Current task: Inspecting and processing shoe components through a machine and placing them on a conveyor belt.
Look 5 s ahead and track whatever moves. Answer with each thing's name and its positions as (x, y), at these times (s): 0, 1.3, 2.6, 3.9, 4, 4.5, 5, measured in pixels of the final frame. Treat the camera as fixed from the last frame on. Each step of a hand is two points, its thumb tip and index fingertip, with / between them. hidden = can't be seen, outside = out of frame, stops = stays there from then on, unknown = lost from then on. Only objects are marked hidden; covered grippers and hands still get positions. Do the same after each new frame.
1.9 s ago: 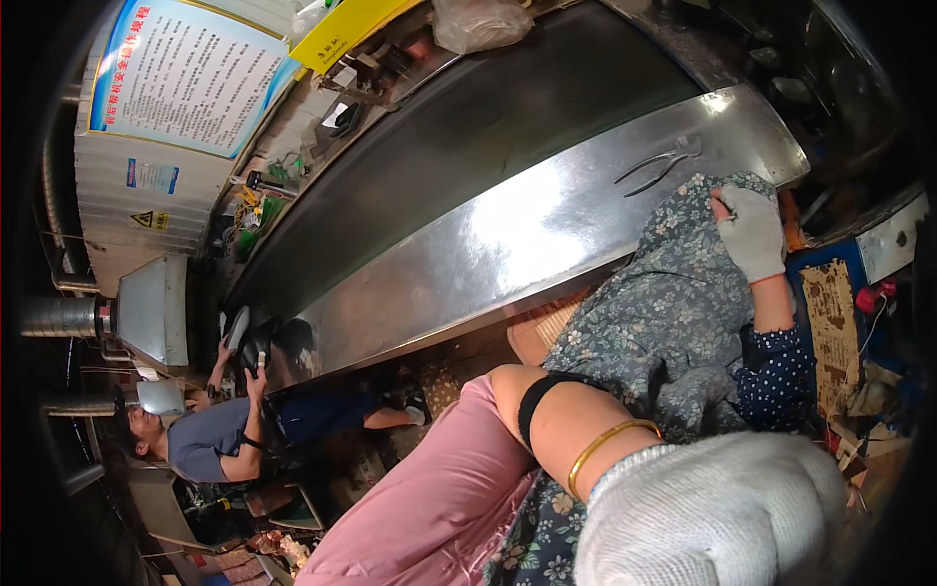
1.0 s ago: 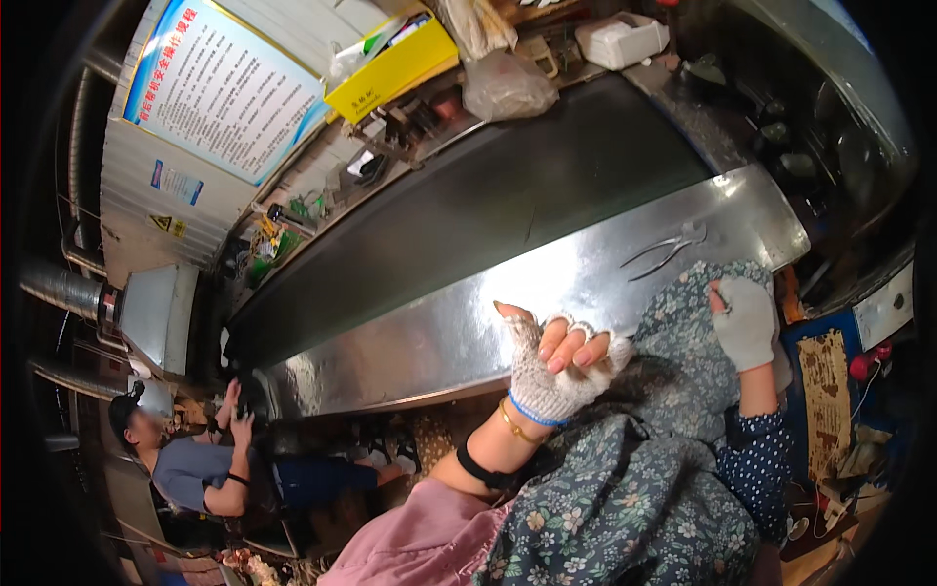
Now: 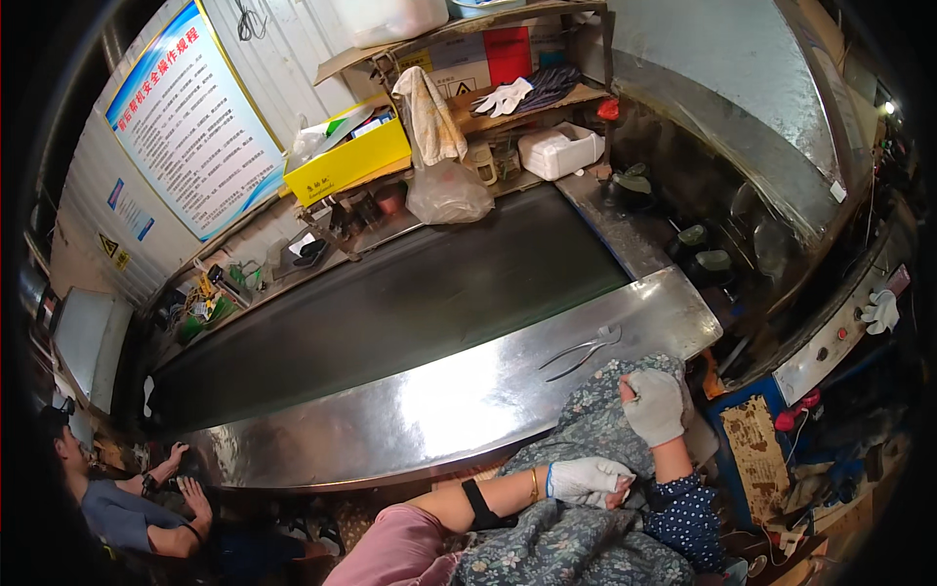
left hand: (625, 481)/(616, 490) (608, 457)/(612, 478) (604, 436)/(621, 451) stops
right hand: (625, 388)/(629, 386) (611, 398)/(618, 397) (617, 397)/(621, 395) (617, 407)/(623, 409) (617, 408)/(623, 407) (613, 408)/(620, 406) (613, 402)/(617, 397)

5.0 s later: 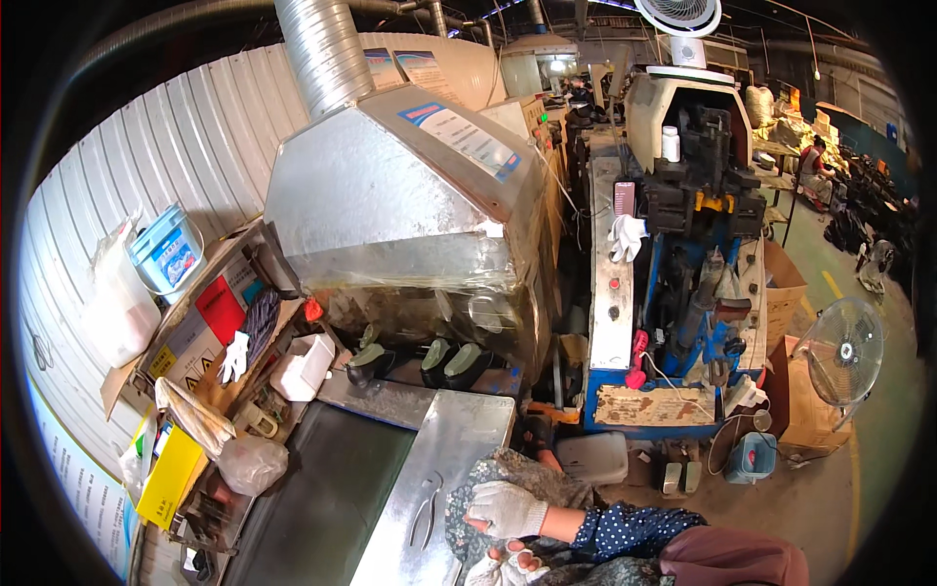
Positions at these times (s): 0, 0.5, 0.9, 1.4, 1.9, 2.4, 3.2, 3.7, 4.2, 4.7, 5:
left hand: (496, 547)/(517, 544) (492, 553)/(514, 550) (486, 567)/(491, 582) (515, 555)/(519, 561) (510, 544)/(519, 564) (514, 558)/(516, 563) (514, 557)/(522, 559) outside outside outside outside

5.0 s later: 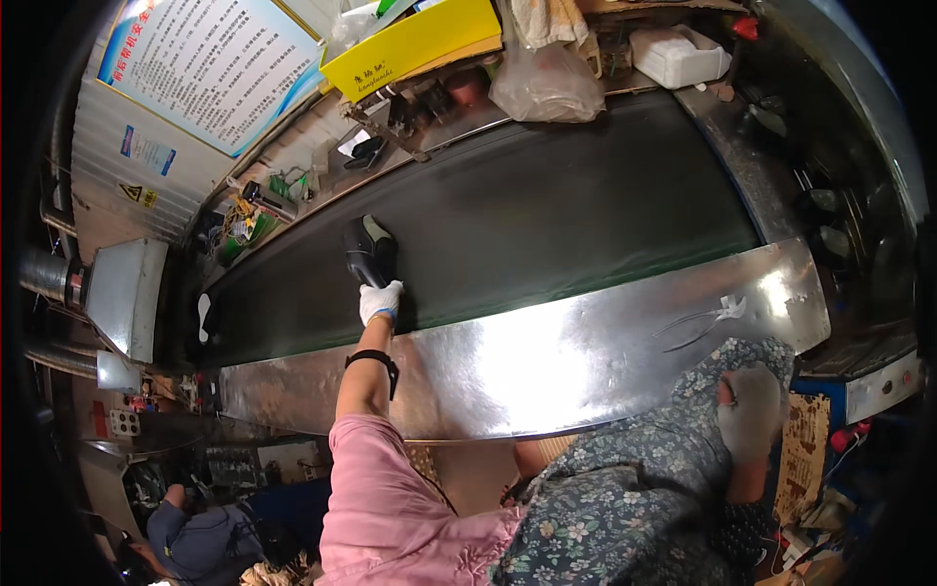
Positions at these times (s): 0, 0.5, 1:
black leather shoe on a green last: (372, 253) (654, 346) (747, 537)
left hand: (396, 286)/(372, 289) (565, 409)/(602, 353) (807, 447)/(805, 452)
right hand: (727, 383)/(733, 375) (785, 411)/(823, 336) (749, 529)/(786, 488)

